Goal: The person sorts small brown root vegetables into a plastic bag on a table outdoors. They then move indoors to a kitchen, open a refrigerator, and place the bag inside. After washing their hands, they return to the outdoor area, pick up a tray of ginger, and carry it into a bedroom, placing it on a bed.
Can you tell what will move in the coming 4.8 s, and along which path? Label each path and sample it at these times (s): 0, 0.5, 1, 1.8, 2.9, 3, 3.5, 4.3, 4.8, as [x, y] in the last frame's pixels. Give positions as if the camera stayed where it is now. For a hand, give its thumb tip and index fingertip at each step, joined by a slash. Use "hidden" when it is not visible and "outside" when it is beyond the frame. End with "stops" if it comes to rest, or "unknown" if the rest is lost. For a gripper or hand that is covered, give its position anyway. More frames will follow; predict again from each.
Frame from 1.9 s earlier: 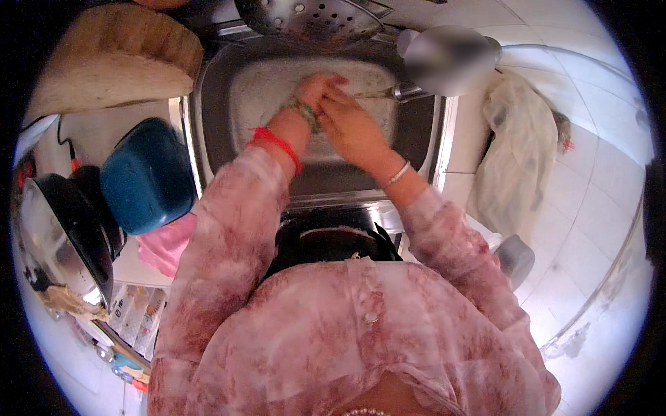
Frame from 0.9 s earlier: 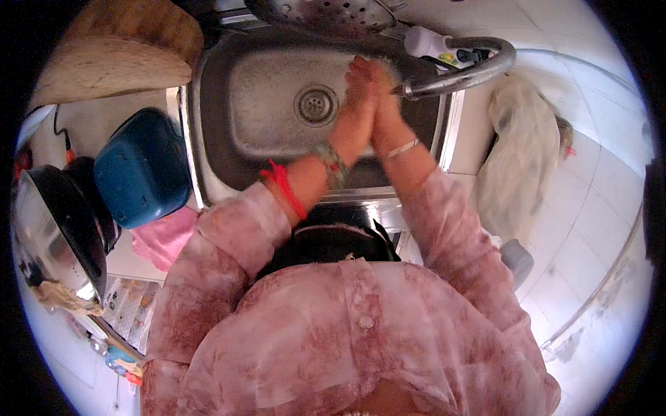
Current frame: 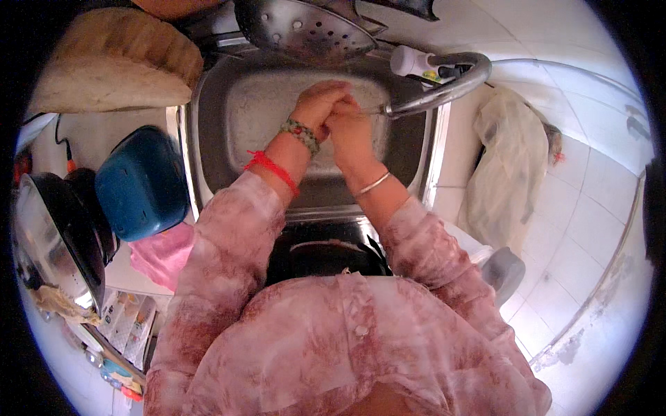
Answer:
left hand: [346, 88]/[348, 89] [332, 77]/[364, 87] [341, 76]/[343, 85] [350, 79]/[361, 71] [331, 97]/[366, 104] [344, 103]/[363, 110] [346, 81]/[362, 84] [379, 106]/[365, 96] [363, 78]/[381, 84]
right hand: [322, 120]/[321, 114] [326, 93]/[326, 87] [340, 83]/[331, 76] [331, 104]/[329, 98] [333, 65]/[327, 70] [324, 70]/[330, 73] [304, 150]/[301, 124] [365, 78]/[355, 72] [366, 81]/[368, 85]

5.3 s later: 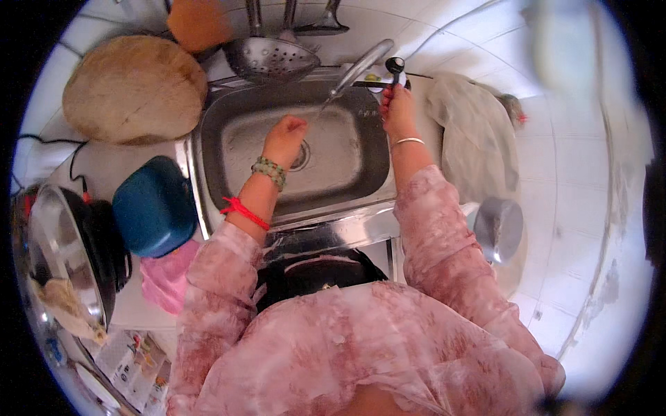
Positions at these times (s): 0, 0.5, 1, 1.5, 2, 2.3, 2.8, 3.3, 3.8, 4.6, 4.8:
chrome faucet with handle: [380, 64] [367, 97] [367, 97] [367, 97] hidden hidden hidden hidden hidden hidden hidden
left hand: [304, 127]/[303, 124] [294, 146]/[285, 134] [255, 234]/[233, 211] [202, 410]/[191, 405] outside outside outside outside outside outside outside
right hand: [396, 84]/[388, 88] [382, 97]/[373, 97] [264, 156]/[263, 145] [172, 382]/[170, 377] outside outside outside outside outside outside outside

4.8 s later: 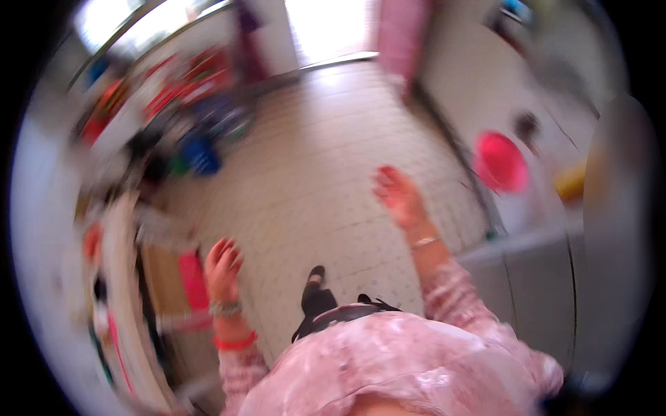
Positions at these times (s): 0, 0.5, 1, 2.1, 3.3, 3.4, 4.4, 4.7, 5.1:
left hand: [226, 250]/[224, 239] [326, 126]/[333, 122] [422, 134]/[431, 136] [459, 153]/[467, 157] [353, 70]/[361, 70] [343, 59]/[350, 59] [334, 10]/[338, 12] [332, 1]/[335, 3] outside
right hand: [397, 174]/[388, 168] [460, 209]/[458, 203] [477, 246]/[478, 243] [488, 271]/[491, 269] [421, 128]/[421, 127] [409, 107]/[410, 108] [383, 15]/[381, 15] [376, 9]/[374, 9] outside

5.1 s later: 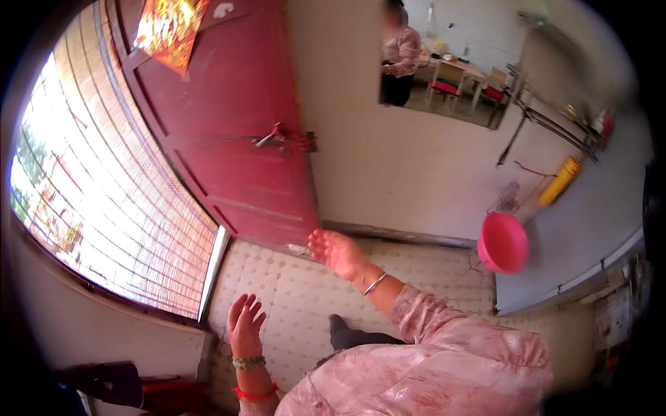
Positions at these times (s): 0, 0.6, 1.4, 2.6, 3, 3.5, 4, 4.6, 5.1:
red wooden door: [229, 130] [229, 130] [285, 154] [243, 149] [215, 193] [215, 193] [215, 193] hidden hidden
bamboo door curtain: [104, 198] [104, 198] [104, 198] [137, 128] [112, 160] hidden hidden hidden hidden
left hand: [244, 307]/[245, 295] [167, 261]/[170, 255] [144, 203]/[149, 201] [187, 168]/[194, 168] [155, 244]/[161, 251] [135, 292]/[138, 297] [107, 326]/[110, 330] [86, 342]/[88, 344] [73, 322]/[75, 324]
right hand: [327, 232]/[318, 233] [255, 176]/[248, 176] [385, 172]/[385, 173] [198, 255]/[203, 247] [133, 225]/[138, 222] [115, 299]/[121, 304] [94, 305]/[97, 309] [85, 293]/[89, 299] [76, 284]/[78, 291]

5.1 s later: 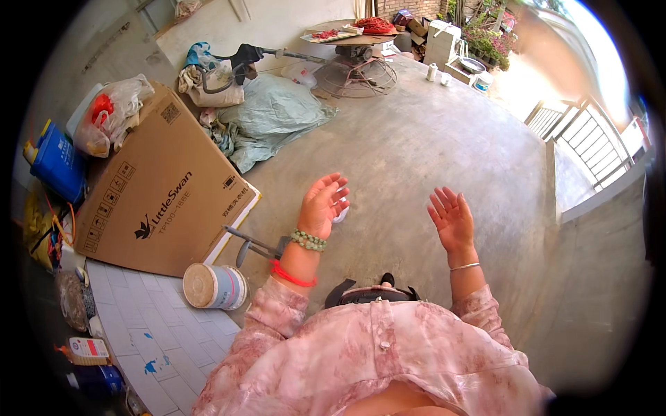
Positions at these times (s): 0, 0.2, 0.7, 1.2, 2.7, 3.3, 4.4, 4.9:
white paper-lined tray of ginger: [352, 30] [352, 30] [352, 30] [352, 30] [352, 30] [352, 30] [355, 31] [409, 17]
left hand: [334, 184]/[338, 176] [363, 163]/[365, 157] [385, 95]/[387, 95] [396, 62]/[397, 66] [388, 39]/[387, 45] [364, 38]/[363, 41] [353, 41]/[352, 41] [401, 26]/[400, 26]
right hand: [462, 194]/[445, 188] [474, 165]/[458, 161] [467, 114]/[456, 113] [452, 81]/[442, 80] [404, 40]/[405, 40] [390, 28]/[389, 29] [391, 29]/[391, 31] [428, 28]/[430, 29]

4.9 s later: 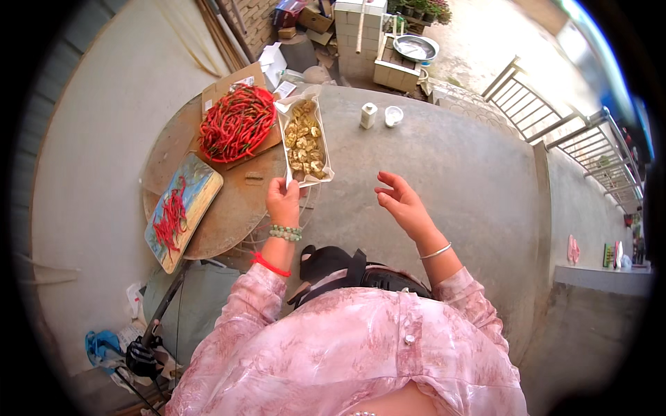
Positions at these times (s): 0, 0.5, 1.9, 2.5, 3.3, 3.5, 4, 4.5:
white paper-lined tray of ginger: [304, 139] [525, 139] [613, 178] [630, 193] [641, 190] [642, 197] [646, 198] hidden
left hand: [293, 182]/[291, 183] [487, 150]/[483, 142] [599, 172]/[599, 169] [620, 186]/[619, 184] [633, 184]/[632, 183] [634, 191]/[633, 191] [639, 194]/[638, 193] [642, 206]/[641, 206]
right hand: [381, 198]/[381, 176] [548, 196]/[546, 187] [608, 212]/[605, 211] [623, 215]/[621, 215] [635, 213]/[632, 212] [635, 220]/[632, 219] [640, 219]/[638, 217] [640, 230]/[638, 229]

